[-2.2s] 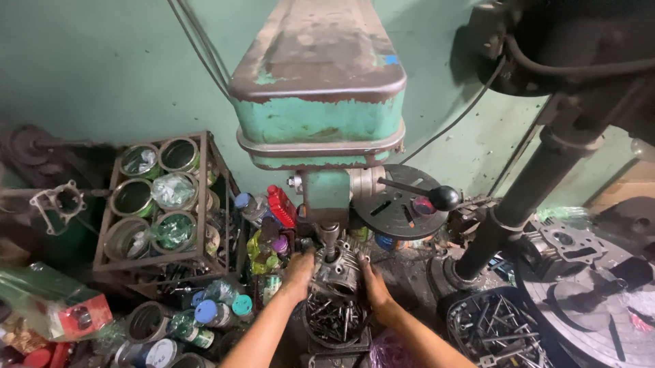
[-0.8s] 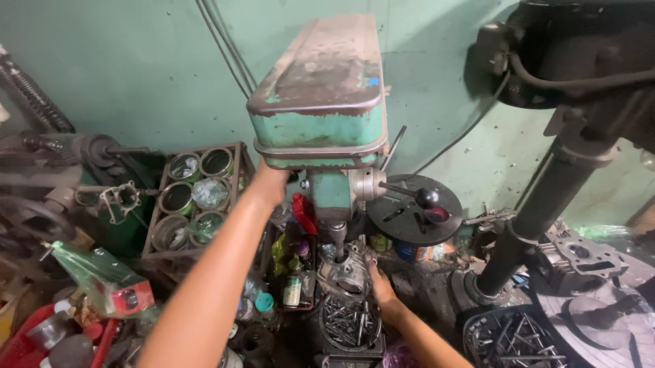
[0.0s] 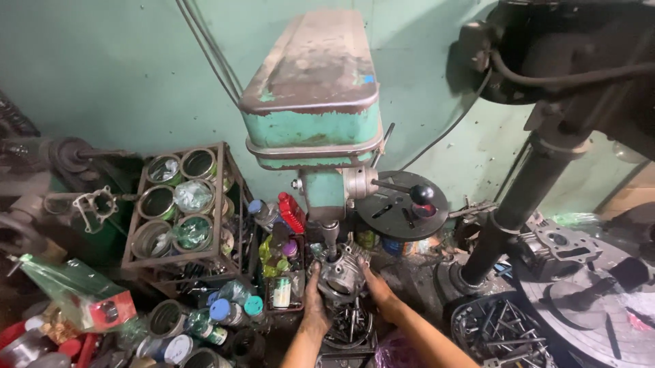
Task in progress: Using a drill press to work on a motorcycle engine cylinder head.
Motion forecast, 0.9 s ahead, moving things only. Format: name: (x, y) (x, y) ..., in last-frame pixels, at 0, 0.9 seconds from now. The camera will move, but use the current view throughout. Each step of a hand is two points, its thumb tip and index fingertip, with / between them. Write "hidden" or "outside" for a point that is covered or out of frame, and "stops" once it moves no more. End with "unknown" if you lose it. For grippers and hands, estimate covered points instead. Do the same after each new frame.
long-handled metal chuck key: (384, 145) (420, 173)
left hand: (316, 267)/(333, 265) (310, 270)/(324, 274)
right hand: (363, 261)/(355, 272) (444, 145)/(414, 164)

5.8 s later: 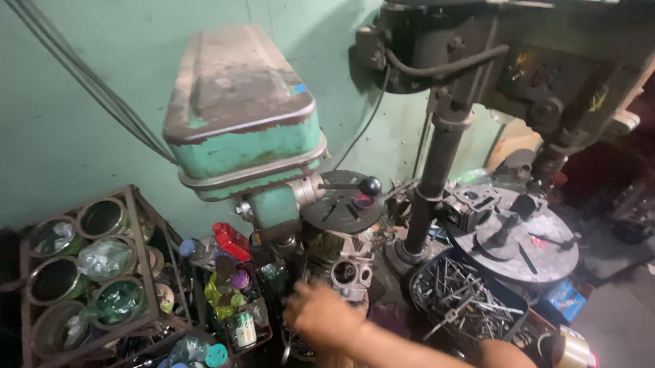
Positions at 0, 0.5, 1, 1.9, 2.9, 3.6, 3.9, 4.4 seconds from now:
finned aluminium cylinder head: hidden hidden (328, 308) (346, 290) (313, 306) stops
long-handled metal chuck key: hidden (290, 279) (298, 236) (313, 153) (480, 119) (311, 259) stops
right hand: (301, 308)/(297, 307) (263, 326)/(269, 324) (351, 275)/(343, 274) (380, 279)/(349, 297) (455, 136)/(448, 136) (299, 281)/(301, 261) (300, 281)/(300, 270) (301, 281)/(304, 271)

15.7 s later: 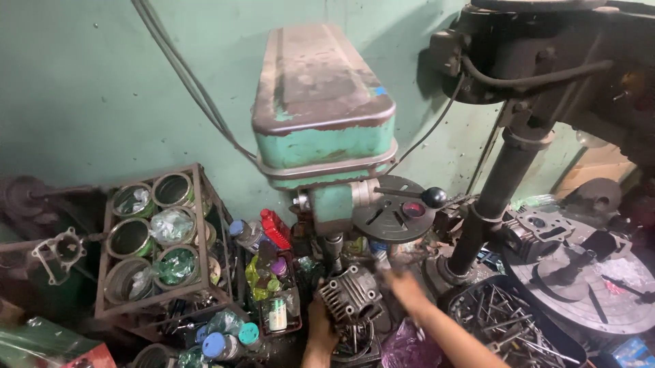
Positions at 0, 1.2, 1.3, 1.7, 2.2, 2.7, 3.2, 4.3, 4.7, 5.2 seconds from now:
long-handled metal chuck key: (384, 263) (384, 149) stops
left hand: (318, 285)/(337, 287) (272, 205)/(249, 210) (289, 226)/(277, 236) (328, 264)/(335, 277) stops
right hand: (380, 262)/(384, 275) (364, 273)/(361, 275) (363, 273)/(363, 276) (364, 275)/(360, 278) (366, 274)/(362, 275) (365, 274)/(360, 274) (364, 274)/(371, 274) (365, 274)/(364, 272) stops

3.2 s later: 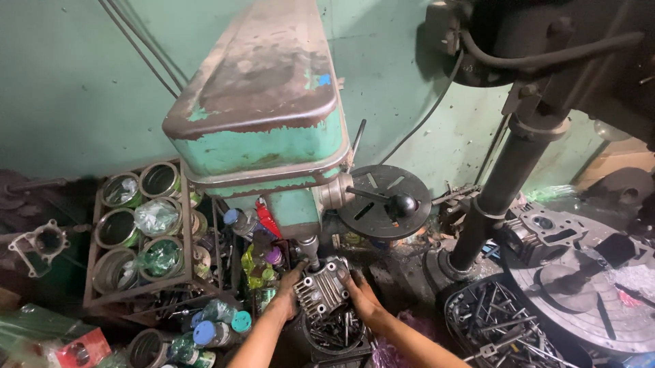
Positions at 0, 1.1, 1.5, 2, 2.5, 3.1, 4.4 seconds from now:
right hand: (342, 274)/(356, 271) (343, 273)/(348, 269) (344, 272)/(347, 270) (344, 272)/(348, 271) (344, 270)/(340, 273) (345, 271)/(342, 270) (343, 272)/(346, 271)

